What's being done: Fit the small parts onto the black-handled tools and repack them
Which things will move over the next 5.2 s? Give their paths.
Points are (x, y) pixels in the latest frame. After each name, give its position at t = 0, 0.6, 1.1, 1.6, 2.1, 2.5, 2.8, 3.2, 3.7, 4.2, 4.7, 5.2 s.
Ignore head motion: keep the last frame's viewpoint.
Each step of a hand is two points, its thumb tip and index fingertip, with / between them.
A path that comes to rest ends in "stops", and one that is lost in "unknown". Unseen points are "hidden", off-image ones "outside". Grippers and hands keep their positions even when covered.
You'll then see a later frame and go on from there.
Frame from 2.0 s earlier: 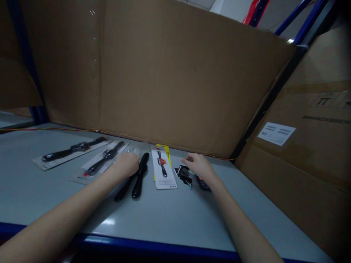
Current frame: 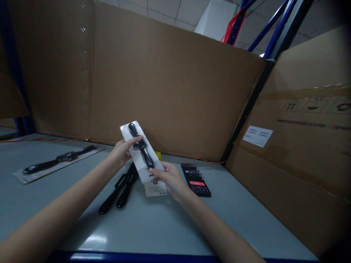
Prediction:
black two-handled spokeshave: (140, 144) (119, 144) (131, 148) (124, 150) (146, 146) (140, 181) (140, 175) (133, 175) (133, 169) (127, 154) (133, 160) (153, 167)
white printed backing card: (141, 151) (121, 150) (134, 155) (128, 158) (149, 150) (140, 187) (140, 182) (156, 169) (169, 152) (186, 154) (157, 185) (157, 185)
clear plastic blister shell: (140, 148) (120, 148) (133, 153) (126, 155) (148, 149) (140, 184) (140, 179) (132, 180) (132, 175) (129, 159) (136, 166) (141, 172)
left hand: (144, 140)/(142, 139) (120, 139)/(116, 137) (132, 143)/(129, 141) (115, 141)/(110, 140) (120, 136)/(124, 137) (141, 178)/(149, 178) unknown
right hand: (150, 172)/(148, 168) (152, 168)/(154, 174) (148, 173)/(147, 171) (145, 172)/(145, 176) (180, 151)/(181, 155) (172, 155)/(174, 159) (174, 156)/(174, 158) (185, 150)/(186, 152) (189, 148)/(187, 148) (189, 153)/(190, 153) (161, 159)/(158, 159) (167, 156)/(168, 160)

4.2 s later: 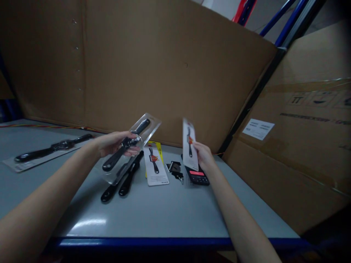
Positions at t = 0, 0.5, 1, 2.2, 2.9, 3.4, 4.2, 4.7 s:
black two-handled spokeshave: (129, 142) (136, 149) (157, 156) (167, 157) (158, 155) (157, 157) (155, 154) (154, 153)
white printed backing card: (190, 145) (163, 175) stops
clear plastic blister shell: (131, 148) (140, 155) (145, 161) (112, 154) (112, 158) stops
left hand: (136, 139)/(138, 142) (144, 141)/(149, 148) (151, 150)/(155, 150) (131, 151)/(121, 144) (161, 163)/(163, 158) (155, 164)/(160, 160) (157, 161)/(158, 158) (156, 159)/(157, 156)
right hand: (191, 144)/(192, 143) (164, 149)/(161, 148) (171, 146)/(171, 150) (172, 146)/(171, 150) (166, 150)/(166, 156) (160, 164)/(161, 166) (168, 156)/(163, 155) (170, 157)/(161, 154)

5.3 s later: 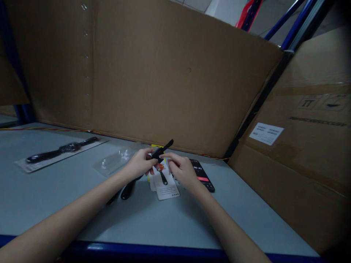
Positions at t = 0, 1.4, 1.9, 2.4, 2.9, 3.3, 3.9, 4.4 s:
black two-handled spokeshave: (156, 156) (155, 156) (156, 158) (156, 165) (156, 165) (154, 166) (155, 163) (154, 161)
left hand: (158, 162)/(160, 159) (158, 162)/(159, 159) (159, 165)/(161, 162) (158, 171)/(160, 169) (157, 171)/(160, 169) (155, 172)/(158, 169) (156, 170)/(158, 167) (157, 168)/(158, 166)
right hand: (171, 162)/(161, 158) (173, 161)/(164, 159) (165, 165)/(162, 162) (167, 172)/(159, 172) (164, 171)/(162, 171) (162, 174)/(158, 176) (163, 169)/(160, 169) (163, 169)/(157, 166)

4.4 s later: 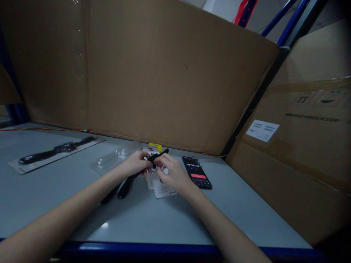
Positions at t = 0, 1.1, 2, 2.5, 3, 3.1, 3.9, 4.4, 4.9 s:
black two-handled spokeshave: (151, 160) (149, 155) (153, 154) (143, 159) (134, 163) (133, 163) (131, 168) stops
black two-handled spokeshave: (64, 148) (64, 148) (64, 148) (64, 148) (64, 148) (64, 148) (64, 148) (75, 142) (87, 137)
white printed backing card: (61, 153) (61, 153) (61, 153) (61, 153) (61, 153) (61, 153) (61, 153) (73, 148) (90, 142)
clear plastic blister shell: (63, 150) (63, 150) (63, 150) (63, 150) (63, 150) (63, 150) (63, 150) (75, 145) (89, 141)
small black cap plate: hidden (152, 153) (170, 158) (179, 168) (175, 168) (176, 168) hidden hidden hidden
left hand: (154, 166)/(155, 165) (152, 157)/(151, 157) (158, 158)/(156, 155) (142, 159)/(142, 164) (134, 162)/(132, 163) (133, 163)/(130, 162) unknown
right hand: (160, 168)/(154, 165) (179, 166)/(178, 166) (170, 158)/(175, 164) (180, 165)/(186, 171) (178, 168)/(183, 166) (177, 168)/(182, 165) (175, 163)/(180, 161) (174, 163)/(177, 161) (161, 159)/(160, 161)

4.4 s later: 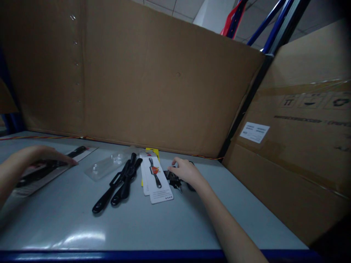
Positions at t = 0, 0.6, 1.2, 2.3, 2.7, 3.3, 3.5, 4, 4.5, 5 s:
black two-handled spokeshave: (70, 151) (83, 145) (140, 165) (120, 157) (136, 168) (163, 168) (161, 171) (161, 171) (161, 171) (158, 169)
white printed backing card: (68, 158) (85, 151) (152, 164) (165, 169) (159, 186) stops
clear plastic blister shell: (69, 155) (84, 149) (139, 169) (120, 160) (131, 169) (110, 163) (105, 162) stops
right hand: (169, 168)/(173, 167) (156, 164)/(155, 167) (172, 153)/(172, 151) (166, 156)/(168, 153) (151, 160)/(149, 164) (168, 152)/(174, 161) (165, 154)/(170, 162) (165, 154)/(170, 162) (164, 154)/(169, 162) (163, 154)/(165, 161)

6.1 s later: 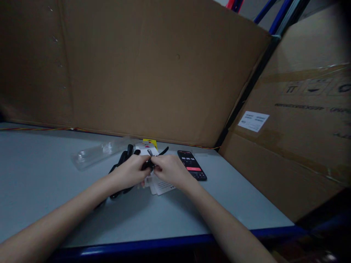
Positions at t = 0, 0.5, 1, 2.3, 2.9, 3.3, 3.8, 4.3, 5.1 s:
black two-handled spokeshave: (149, 164) (145, 159) (146, 156) (145, 158) (145, 158) (146, 157) (147, 159) (146, 161) (143, 165)
left hand: (151, 170)/(153, 170) (152, 164)/(154, 160) (152, 162)/(154, 158) (152, 163)/(153, 159) (152, 163)/(153, 160) (152, 163)/(153, 160) (152, 165)/(153, 161) (152, 167)/(153, 163) (148, 168)/(151, 167)
right hand: (156, 169)/(155, 169) (157, 156)/(150, 158) (160, 157)/(152, 157) (161, 158)/(151, 159) (154, 162)/(150, 161) (156, 160)/(153, 160) (156, 162)/(150, 163) (155, 162)/(151, 161) (153, 165)/(148, 164)

